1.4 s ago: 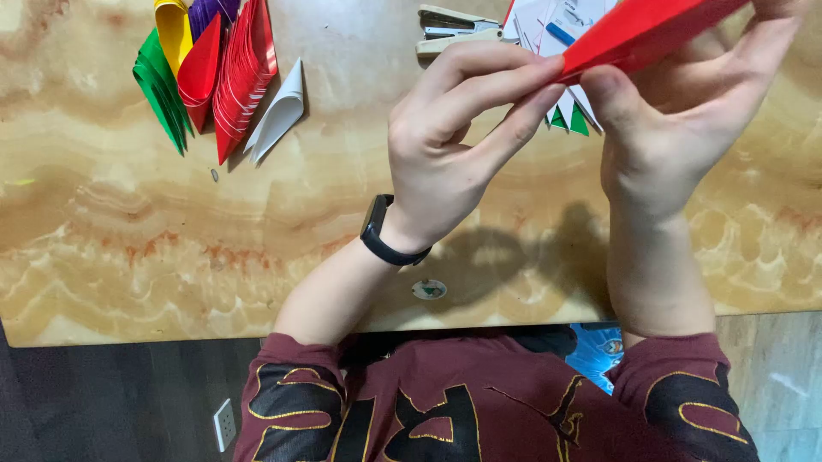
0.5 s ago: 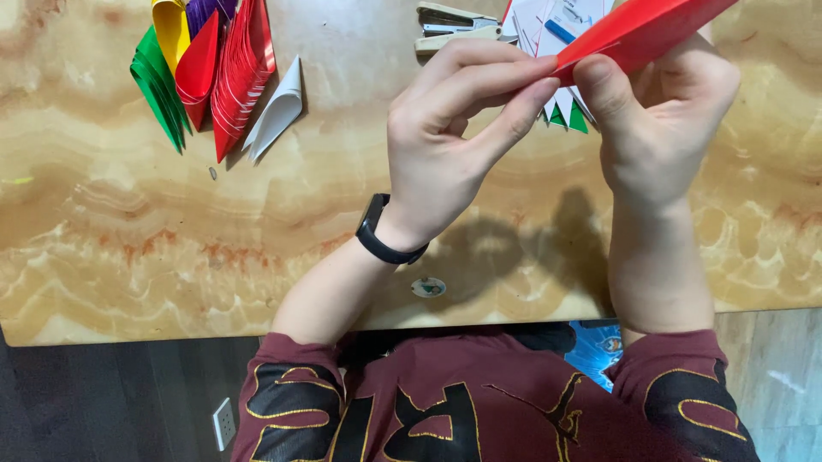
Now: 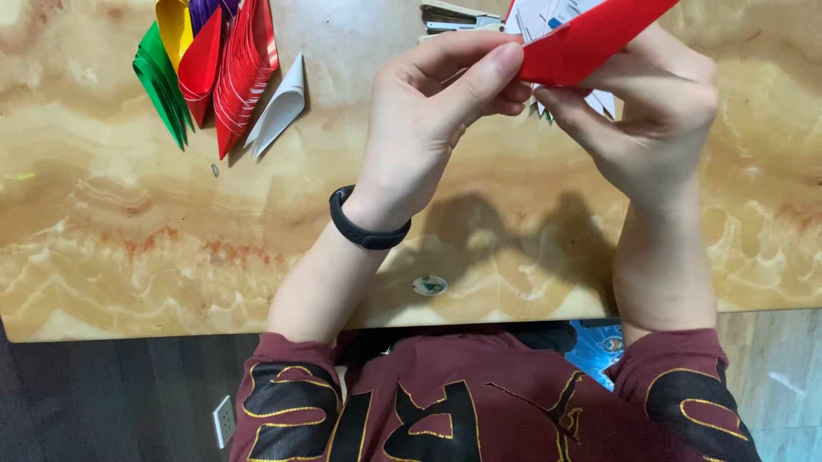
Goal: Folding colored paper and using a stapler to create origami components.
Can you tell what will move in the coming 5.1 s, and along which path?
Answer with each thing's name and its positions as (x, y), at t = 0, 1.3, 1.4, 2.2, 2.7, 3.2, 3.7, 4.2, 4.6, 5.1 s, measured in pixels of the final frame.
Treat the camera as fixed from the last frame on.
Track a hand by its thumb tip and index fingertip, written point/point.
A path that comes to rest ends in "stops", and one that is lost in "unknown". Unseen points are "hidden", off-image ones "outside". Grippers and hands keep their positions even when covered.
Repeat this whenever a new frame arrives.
red paper cone: (591, 41) (476, 37) (443, 19) (514, 14) (554, 19) (557, 42) (513, 18) (454, 30) (480, 40) (506, 22)
cream stapler: (459, 19) (480, 35) (481, 36) (517, 74) (523, 76) (523, 87) (520, 77) (430, 121) (433, 134) (433, 134)
left hand: (500, 67)/(517, 44) (416, 53)/(432, 40) (391, 35)/(409, 18) (439, 52)/(435, 36) (452, 66)/(450, 47) (486, 113)/(468, 50) (465, 70)/(459, 8) (432, 71)/(423, 17) (445, 82)/(441, 27) (469, 77)/(473, 30)
right hand: (536, 92)/(550, 69) (445, 67)/(469, 23) (460, 48)/outside (517, 111)/(511, 18) (518, 109)/(516, 26) (507, 122)/(515, 46) (524, 105)/(511, 18) (448, 144)/(420, 94) (485, 131)/(478, 76) (517, 44)/(491, 38)

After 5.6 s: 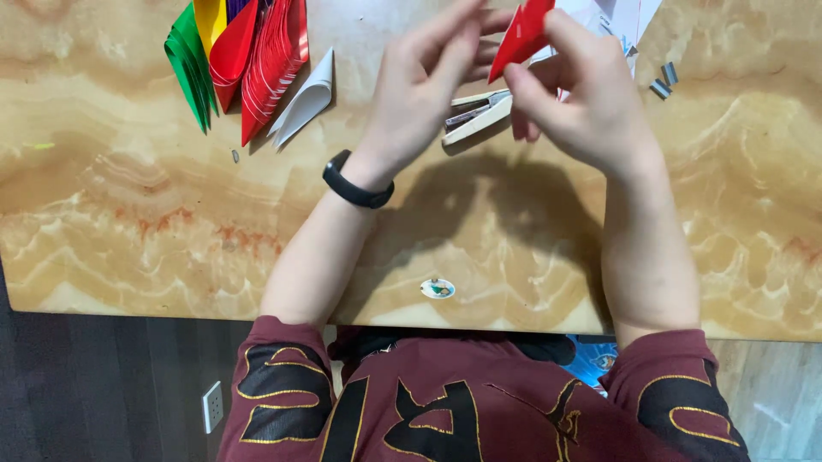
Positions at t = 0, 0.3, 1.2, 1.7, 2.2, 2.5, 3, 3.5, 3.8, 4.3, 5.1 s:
red paper cone: (521, 36) (468, 50) (427, 41) hidden hidden hidden hidden hidden hidden hidden hidden
cream stapler: (478, 118) (478, 118) (478, 118) (478, 118) (478, 118) (478, 118) (538, 87) (537, 76) (534, 78) (567, 33) outside
red paper sheet with white back: hidden hidden hidden hidden hidden hidden outside outside outside (509, 52) (453, 56)
left hand: (473, 36)/outside (462, 16)/(494, 18) (377, 17)/(390, 13) unknown
right hand: (513, 79)/(503, 57) (464, 101)/(484, 92) (468, 111)/(456, 56) (464, 109)/(455, 47) (507, 76)/(510, 18) outside outside outside outside (605, 27)/(586, 47) outside

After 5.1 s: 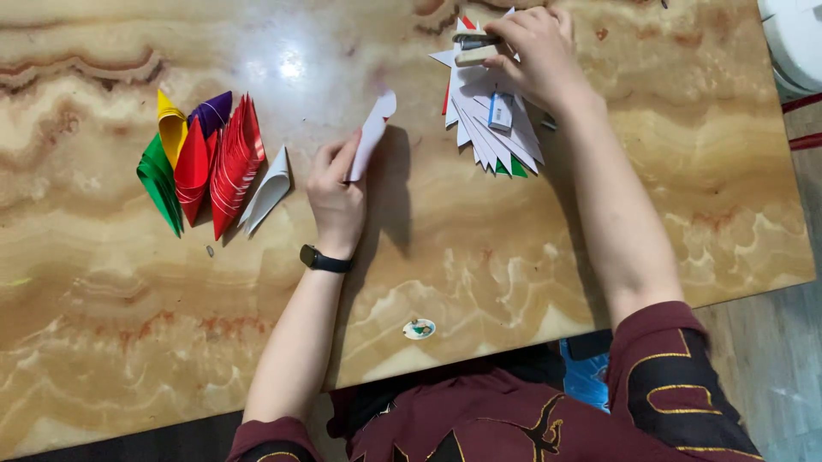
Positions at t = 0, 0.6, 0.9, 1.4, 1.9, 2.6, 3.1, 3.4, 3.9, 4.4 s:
cream stapler: (478, 47) (472, 81) stops
red paper sheet with white back: (372, 135) (429, 153) (447, 157) (448, 177) (433, 201) (456, 163) (463, 142) stops
left hand: (359, 159)/(361, 129) (415, 184)/(417, 151) (406, 158)/(372, 130) (436, 185)/(435, 159) (428, 193)/(432, 172) (450, 167)/(450, 142) (418, 145)/(422, 131) (417, 146)/(415, 120) (416, 148)/(413, 121) (413, 148)/(409, 123)
right hand: (487, 66)/(486, 32) (461, 205)/(427, 170) (475, 164)/(473, 156) (432, 226)/(436, 196) (460, 151)/(438, 122) (477, 153)/(466, 120) (496, 133)/(498, 118) (495, 129)/(492, 109) stops

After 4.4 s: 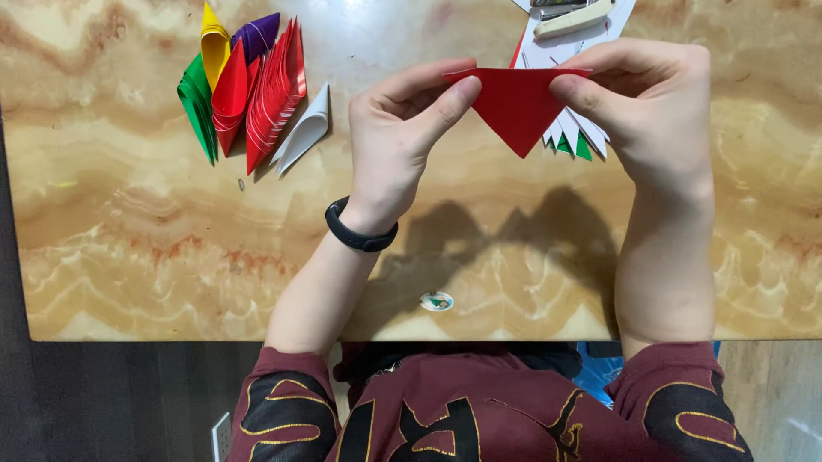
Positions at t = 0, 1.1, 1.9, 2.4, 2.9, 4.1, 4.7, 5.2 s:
red paper sheet with white back: (520, 105) (494, 142) (437, 90) (474, 125) (463, 106) (457, 159) (444, 166) (438, 164)
left hand: (468, 96)/(467, 67) (509, 131)/(512, 102) (388, 60)/(390, 54) (462, 103)/(462, 100) (471, 140)/(483, 111) (449, 171)/(440, 128) (467, 190)/(461, 189) (464, 187)/(460, 184)
right hand: (562, 88)/(562, 71) (525, 133)/(520, 119) (555, 122)/(550, 116) (511, 128)/(514, 111) (492, 130)/(492, 128) (501, 217)/(499, 181) (484, 190)/(481, 180) (475, 182)/(477, 179)

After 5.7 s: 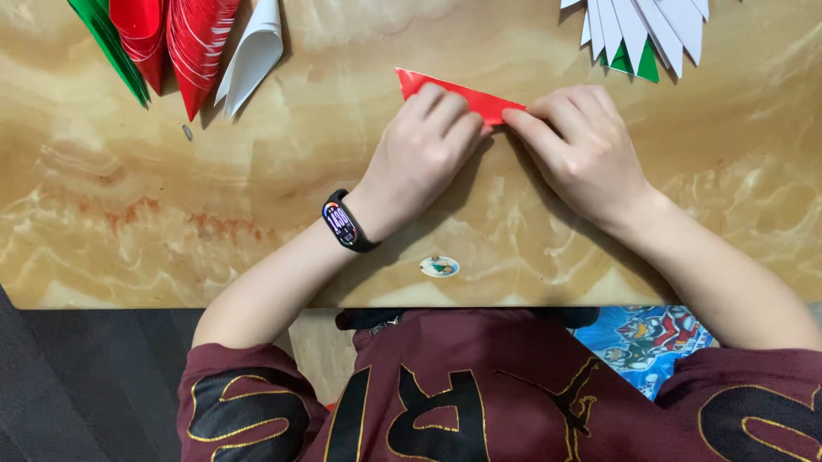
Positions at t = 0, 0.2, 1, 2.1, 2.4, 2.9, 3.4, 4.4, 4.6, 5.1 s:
red paper sheet with white back: (462, 99) (478, 102) (488, 109) (495, 111) (491, 113) (454, 102) (454, 98) (449, 87) (447, 90) (473, 110)
left hand: (487, 119)/(475, 122) (486, 114)/(479, 112) (481, 100)/(474, 101) (480, 100)/(471, 100) (479, 101)/(471, 97) (473, 133)/(476, 96) (479, 157)/(481, 103) (491, 165)/(490, 94) (470, 163)/(460, 89) (456, 130)/(453, 97)
right hand: (513, 121)/(510, 115) (520, 127)/(512, 107) (527, 133)/(514, 97) (531, 148)/(534, 104) (536, 148)/(538, 111) (524, 149)/(540, 106) (491, 165)/(491, 104) (499, 178)/(517, 106) (509, 178)/(522, 101) (554, 159)/(552, 124)

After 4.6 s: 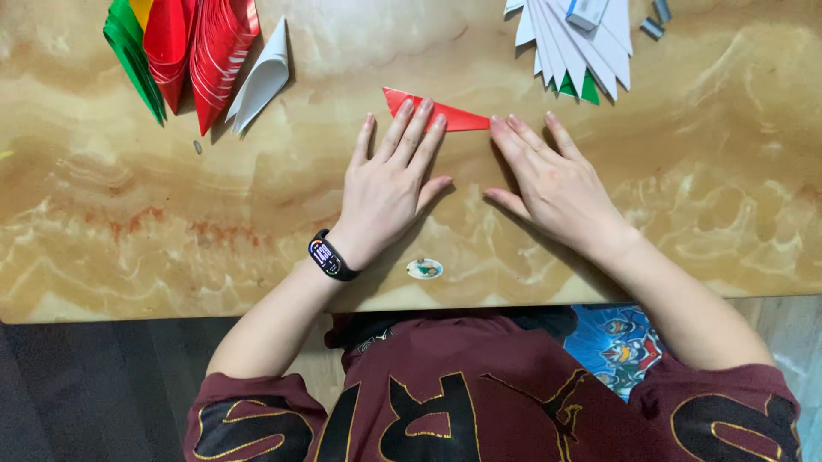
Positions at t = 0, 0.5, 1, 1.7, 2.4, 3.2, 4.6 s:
red paper sheet with white back: (430, 114) (454, 132) (464, 109) (502, 1) outside outside (459, 115)
left hand: (453, 179)/(441, 114) (440, 150)/(436, 121) (452, 127)/(450, 102) (477, 25)/outside outside (480, 25)/outside (435, 115)/(437, 101)
right hand: (488, 192)/(496, 123) (528, 174)/(524, 144) (476, 137)/(472, 118) (521, 61)/outside outside outside (456, 146)/(449, 140)

